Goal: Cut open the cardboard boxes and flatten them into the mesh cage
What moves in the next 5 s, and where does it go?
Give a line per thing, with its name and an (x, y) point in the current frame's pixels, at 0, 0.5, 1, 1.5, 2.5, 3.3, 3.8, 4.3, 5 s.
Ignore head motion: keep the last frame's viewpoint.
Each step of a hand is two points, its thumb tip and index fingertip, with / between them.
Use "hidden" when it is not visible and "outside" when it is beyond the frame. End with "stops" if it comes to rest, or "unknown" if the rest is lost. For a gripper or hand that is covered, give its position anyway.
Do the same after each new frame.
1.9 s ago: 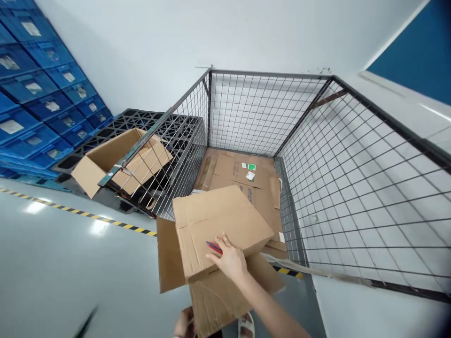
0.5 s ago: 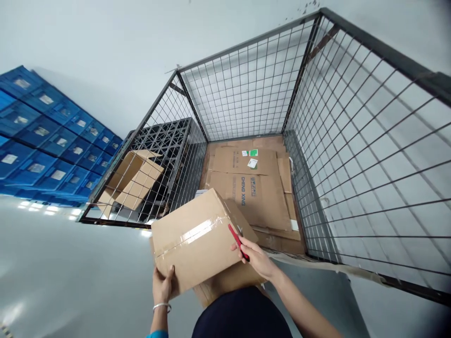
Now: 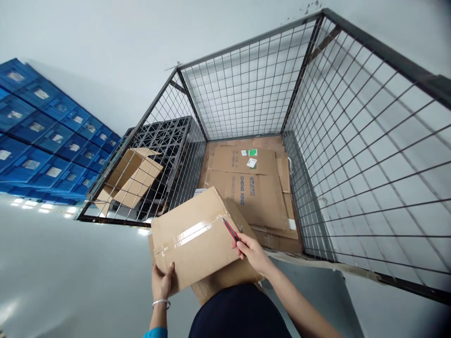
taped brown cardboard box: (199, 242) (201, 241) (204, 240) (202, 240) (205, 241) (206, 244) (209, 244) (205, 245) (200, 247)
red utility knife: (233, 233) (236, 223) (235, 215) (230, 207) (234, 211) (239, 222) (245, 225) (232, 211) (237, 223)
right hand: (236, 241)/(230, 236) (244, 230)/(240, 229) (241, 221)/(238, 221) (236, 209)/(229, 205) (239, 215)/(232, 210) (246, 223)/(237, 223) (251, 224)/(242, 223) (235, 213)/(228, 212) (231, 230)/(237, 221)

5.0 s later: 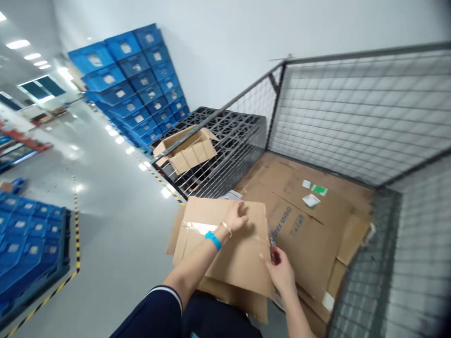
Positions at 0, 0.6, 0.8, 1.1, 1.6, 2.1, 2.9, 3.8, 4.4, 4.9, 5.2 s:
taped brown cardboard box: (224, 246) (222, 246) (213, 244) (205, 245) (198, 243) (197, 244) (199, 244) (206, 248) (212, 249) (215, 249) (216, 248)
red utility knife: (273, 252) (270, 246) (229, 236) (178, 222) (178, 231) (178, 230) (178, 207) (189, 230) (192, 234) (192, 232) (192, 229)
left hand: (242, 219)/(241, 204) (177, 247)/(180, 247) (179, 245)/(181, 248) (181, 244)/(181, 247) (180, 247)/(181, 249) (180, 247)/(180, 250) (181, 249)/(180, 251) (178, 244)/(180, 246) (178, 246)/(181, 247) (177, 242)/(180, 243) (180, 237)/(181, 240)

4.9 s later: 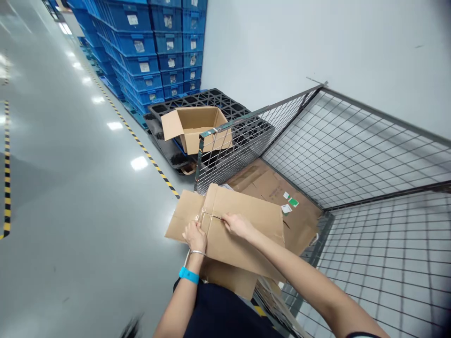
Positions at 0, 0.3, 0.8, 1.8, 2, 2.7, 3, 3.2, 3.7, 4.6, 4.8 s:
taped brown cardboard box: (241, 238) (242, 238) (242, 239) (244, 240) (240, 234) (245, 234) (247, 236) (251, 240) (243, 232) (241, 234) (243, 235)
red utility knife: (221, 219) (220, 215) (213, 215) (222, 218) (245, 225) (266, 235) (268, 237) (270, 237) (257, 219) (211, 215) (216, 215)
left hand: (197, 224)/(199, 226) (200, 221)/(199, 224) (199, 224)/(199, 227) (201, 222)/(200, 226) (198, 222)/(197, 226) (201, 220)/(200, 224) (200, 221)/(200, 225) (197, 221)/(199, 225) (201, 216)/(202, 221) stops
right hand: (226, 221)/(225, 221) (224, 218)/(222, 219) (218, 218)/(216, 218) (233, 223)/(227, 222) (253, 229)/(247, 229) (272, 239)/(267, 239) (276, 241)/(271, 241) (280, 241)/(277, 244) (265, 227)/(262, 227) (216, 218)/(213, 218) (224, 218)/(220, 219)

